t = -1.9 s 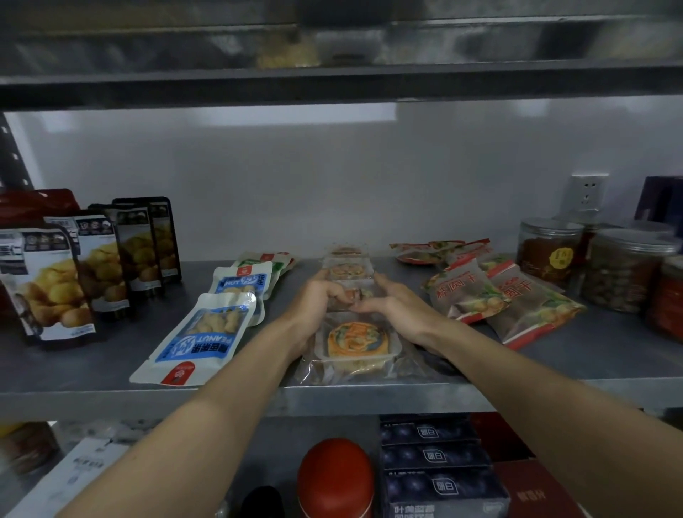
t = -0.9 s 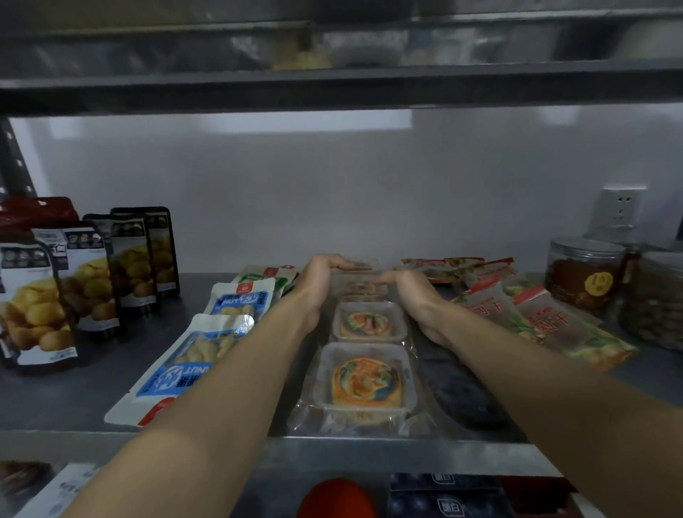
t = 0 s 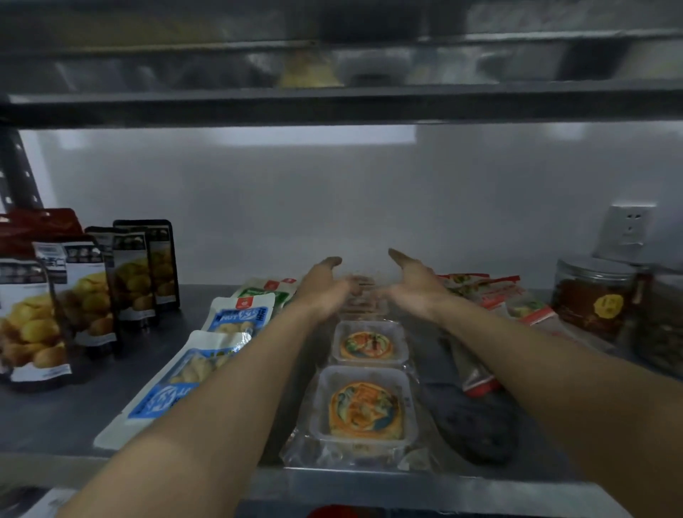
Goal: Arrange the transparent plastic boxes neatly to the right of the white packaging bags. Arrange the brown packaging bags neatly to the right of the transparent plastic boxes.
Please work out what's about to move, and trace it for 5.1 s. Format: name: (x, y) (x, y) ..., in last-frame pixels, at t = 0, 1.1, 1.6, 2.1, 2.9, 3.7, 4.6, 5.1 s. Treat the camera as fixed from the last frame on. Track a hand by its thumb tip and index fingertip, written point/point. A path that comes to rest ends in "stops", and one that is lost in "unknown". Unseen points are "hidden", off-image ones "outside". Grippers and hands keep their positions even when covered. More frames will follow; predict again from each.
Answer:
brown dried longan bag: (477, 358) (477, 358) (495, 359) (457, 347) (474, 332) stops
brown dried longan bag: (512, 301) (512, 301) (492, 297) (511, 318) (538, 325) (511, 235) (535, 256) (536, 268)
left hand: (359, 287)/(341, 255) (482, 283)/(467, 245) (535, 375)/(513, 317) (492, 369)/(469, 311) (507, 341)/(474, 296) (509, 240)/(480, 226) (529, 242)/(519, 264) (509, 258)/(492, 276)
right hand: (366, 289)/(388, 245) (500, 279)/(501, 239) (492, 304)/(499, 286) (514, 319)/(511, 298) (538, 330)/(543, 285) (528, 244)/(554, 186) (541, 247)/(545, 221) (532, 264)/(547, 251)

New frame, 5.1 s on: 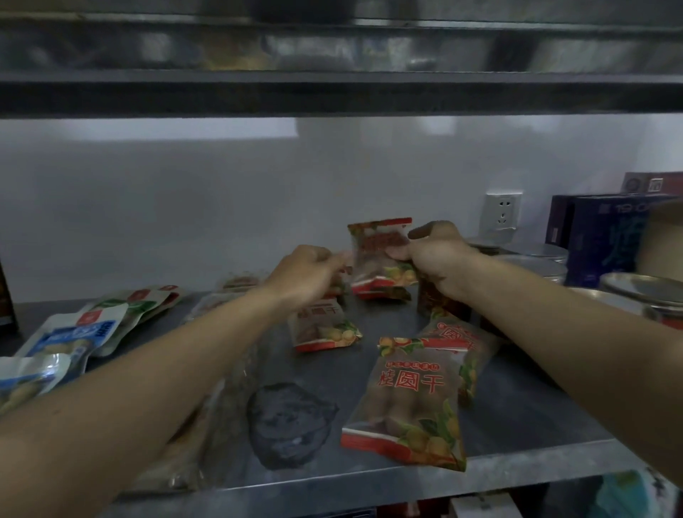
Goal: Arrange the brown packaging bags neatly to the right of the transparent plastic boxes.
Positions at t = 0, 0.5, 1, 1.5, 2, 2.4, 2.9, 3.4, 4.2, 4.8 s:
brown dried longan bag: (409, 402) (409, 402) (409, 402) (409, 402) (409, 402) (409, 402) (409, 402) (409, 402) (404, 417) (345, 408)
brown dried longan bag: (381, 257) (376, 310) (384, 315) (388, 318) (393, 322) (391, 323) (387, 316) stops
brown dried longan bag: (465, 344) (465, 344) (465, 344) (465, 344) (465, 344) (465, 344) (465, 344) (462, 359) (457, 377) (459, 386)
left hand: (354, 249)/(348, 268) (343, 334)/(339, 297) (347, 320)/(335, 287) (346, 304)/(346, 292) (349, 304)/(346, 289) (351, 307)/(345, 288) (353, 296)/(340, 262) (403, 362)/(374, 274) (435, 452)/(422, 379) (398, 427)/(325, 329)
right hand: (383, 253)/(401, 240) (393, 300)/(391, 299) (347, 304)/(357, 276) (348, 300)/(369, 320) (353, 310)/(367, 285) (341, 299)/(360, 278) (346, 280)/(355, 240) (407, 344)/(432, 257) (445, 384)/(435, 346) (460, 387)/(451, 340)

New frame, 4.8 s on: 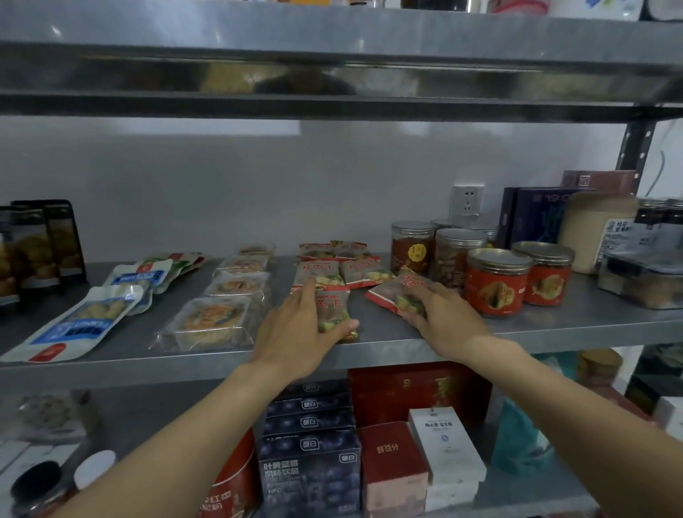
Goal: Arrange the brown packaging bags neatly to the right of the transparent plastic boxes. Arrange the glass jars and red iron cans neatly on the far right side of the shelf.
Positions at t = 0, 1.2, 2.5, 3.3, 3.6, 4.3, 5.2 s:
brown dried longan bag: (397, 296) (389, 313) (392, 315) (390, 307) stops
left hand: (359, 317)/(317, 267) (385, 334)/(365, 282) (353, 280)/(344, 272) (335, 257)/(328, 245) (342, 257)/(325, 243) (339, 249)/(331, 234) (424, 242)/(414, 218)
right hand: (402, 304)/(402, 279) (395, 343)/(387, 289) (350, 280)/(356, 261) (337, 258)/(338, 247) (324, 259)/(330, 248) (335, 246)/(341, 220) (449, 257)/(437, 229)

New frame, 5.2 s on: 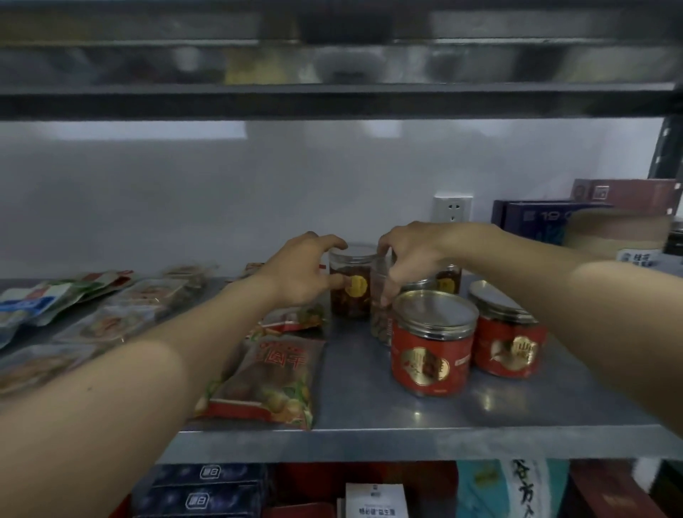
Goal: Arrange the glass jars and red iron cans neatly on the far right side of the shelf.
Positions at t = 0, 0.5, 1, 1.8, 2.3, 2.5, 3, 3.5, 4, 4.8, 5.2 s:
clear jar with brown and yellow label: (352, 283) (352, 283) (352, 283) (354, 282) (387, 282) (414, 281) (422, 281) (422, 281) (422, 281) (383, 289) (380, 288)
clear jar with brown and yellow label: (397, 299) (372, 241) (349, 228) (314, 219) (317, 220) (333, 227) (358, 254) (371, 266) (373, 265) (370, 246) (370, 246)
left hand: (352, 276)/(347, 242) (392, 251)/(362, 198) (358, 229)/(335, 191) (319, 216)/(302, 186) (323, 217)/(305, 189) (339, 223)/(321, 195) (368, 254)/(347, 230) (377, 269)/(360, 241) (378, 270)/(359, 239) (387, 283)/(386, 250) (384, 287)/(380, 258)
right hand: (378, 300)/(379, 256) (334, 202)/(366, 194) (339, 204)/(357, 177) (337, 272)/(340, 234) (373, 277)/(364, 241) (402, 280)/(390, 243) (363, 237)/(361, 210) (371, 248)/(377, 238) (370, 243)/(380, 228) (365, 272)/(372, 254) (365, 273)/(374, 263)

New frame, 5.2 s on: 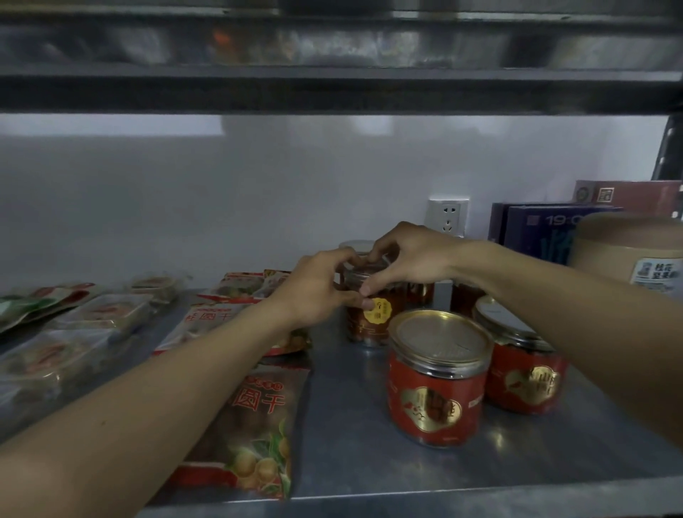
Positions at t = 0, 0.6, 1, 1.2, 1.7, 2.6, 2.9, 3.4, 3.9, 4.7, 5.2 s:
clear jar with brown and yellow label: (372, 304) (380, 308) (382, 285) stops
clear jar with brown and yellow label: (471, 296) (471, 296) (471, 296) (487, 286) (488, 271) (419, 319) (412, 361) (415, 359) stops
red can with gold lid: (437, 377) (437, 377) (437, 377) (439, 375) (489, 358) (528, 340) stops
red can with gold lid: (520, 358) (520, 358) (520, 358) (520, 358) (576, 346) (599, 326) stops
left hand: (377, 303)/(372, 270) (385, 307)/(378, 270) (406, 309)/(409, 263) (461, 395)/(454, 315) (523, 377)/(497, 305) (455, 346)/(394, 255) (466, 405)/(394, 296) (459, 420)/(402, 307) (450, 411)/(403, 305) (364, 241)/(352, 257) (342, 235)/(329, 252)
right hand: (355, 289)/(365, 276) (365, 294)/(369, 269) (424, 261)/(427, 235) (458, 290)/(473, 251) (469, 270)/(481, 223) (407, 303)/(420, 220) (401, 356)/(413, 264) (420, 368)/(430, 276) (451, 371)/(427, 333) (415, 214)/(408, 232) (399, 211)/(402, 233)

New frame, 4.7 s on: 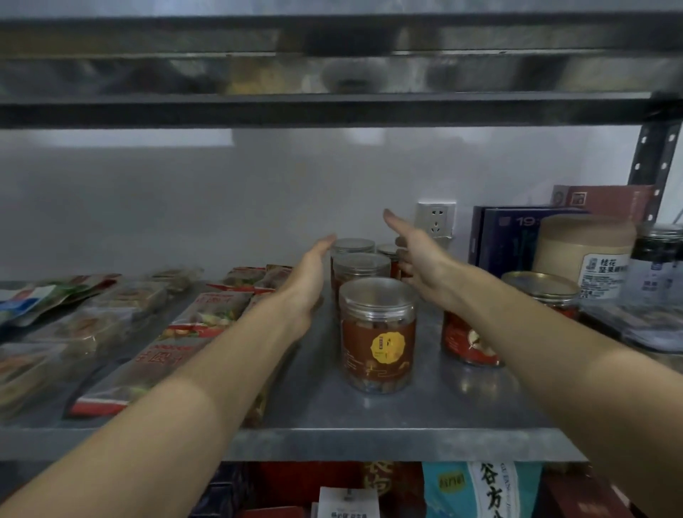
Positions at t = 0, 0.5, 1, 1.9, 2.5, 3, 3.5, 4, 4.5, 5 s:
red can with gold lid: (473, 333) (473, 333) (473, 333) (473, 333) (473, 333) (473, 333) (473, 333) (473, 333) (473, 333) (477, 319)
red can with gold lid: (393, 260) (393, 260) (395, 263) (398, 268) (429, 210) (447, 216) (437, 252) (430, 269) stops
left hand: (337, 235)/(334, 251) (325, 232)/(318, 247) (334, 227)/(343, 243) (389, 246)/(382, 220) (435, 218)/(414, 171) (454, 220)/(437, 189) (440, 255)/(417, 239) (431, 273)/(411, 256) (438, 254)/(424, 219) (451, 257)/(442, 232)
right hand: (379, 213)/(382, 230) (371, 211)/(380, 231) (362, 208)/(372, 229) (391, 267)/(390, 237) (419, 201)/(436, 168) (445, 193)/(451, 187) (439, 242)/(443, 221) (432, 264)/(432, 240) (425, 236)/(427, 216) (488, 331)/(457, 279)

